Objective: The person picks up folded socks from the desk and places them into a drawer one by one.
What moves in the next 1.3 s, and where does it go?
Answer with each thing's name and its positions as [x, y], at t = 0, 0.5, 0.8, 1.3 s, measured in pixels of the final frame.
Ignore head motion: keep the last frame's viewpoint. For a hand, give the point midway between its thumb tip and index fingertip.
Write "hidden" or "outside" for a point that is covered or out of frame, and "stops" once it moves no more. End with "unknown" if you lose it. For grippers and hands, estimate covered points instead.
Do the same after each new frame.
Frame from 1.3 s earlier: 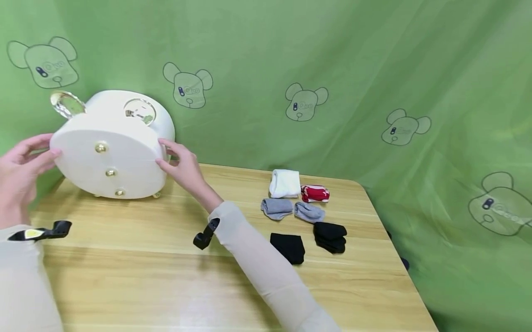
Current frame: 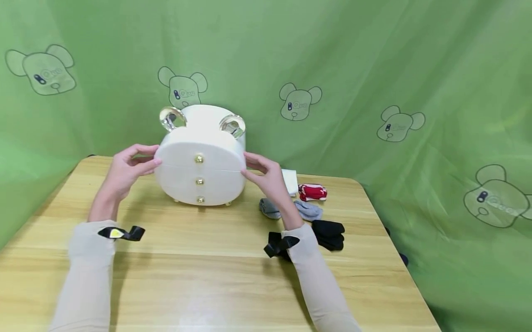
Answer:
white drawer organizer with gold ears: [201, 157] [220, 157] stops
left hand: [174, 155] [194, 155] [195, 138] [196, 122]
right hand: [256, 162] [273, 163] stops

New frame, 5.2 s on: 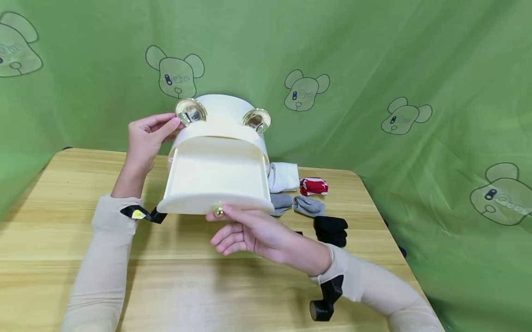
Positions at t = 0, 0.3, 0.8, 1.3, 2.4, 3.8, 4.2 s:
folded gray sock: [282, 203] [282, 203] [282, 203] [282, 203] [280, 203] [282, 202] [287, 193]
right hand: [228, 213] [228, 218] [261, 183] [296, 164] [293, 197] [296, 198] [304, 188]

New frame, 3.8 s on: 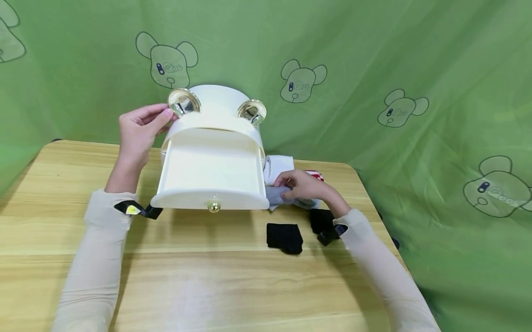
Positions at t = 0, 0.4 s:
right hand: [292, 192] [300, 182]

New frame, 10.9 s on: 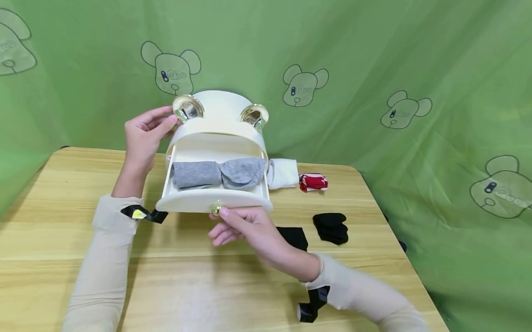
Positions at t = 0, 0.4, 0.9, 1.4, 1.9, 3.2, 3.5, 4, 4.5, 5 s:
right hand: [228, 213] [229, 208] [232, 196] [230, 186] [232, 173] [232, 163] [236, 183] [231, 178] [228, 182] [228, 199]

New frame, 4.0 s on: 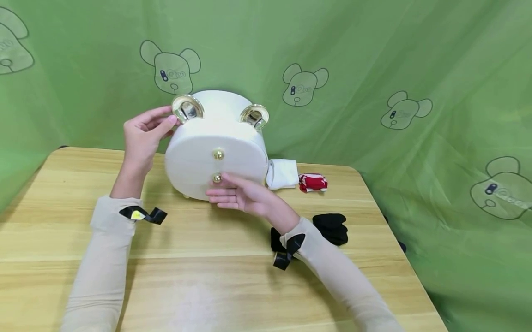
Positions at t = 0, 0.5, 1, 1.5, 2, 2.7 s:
right hand: [231, 177] [228, 182] [227, 198] [228, 207] [229, 215] [226, 223]

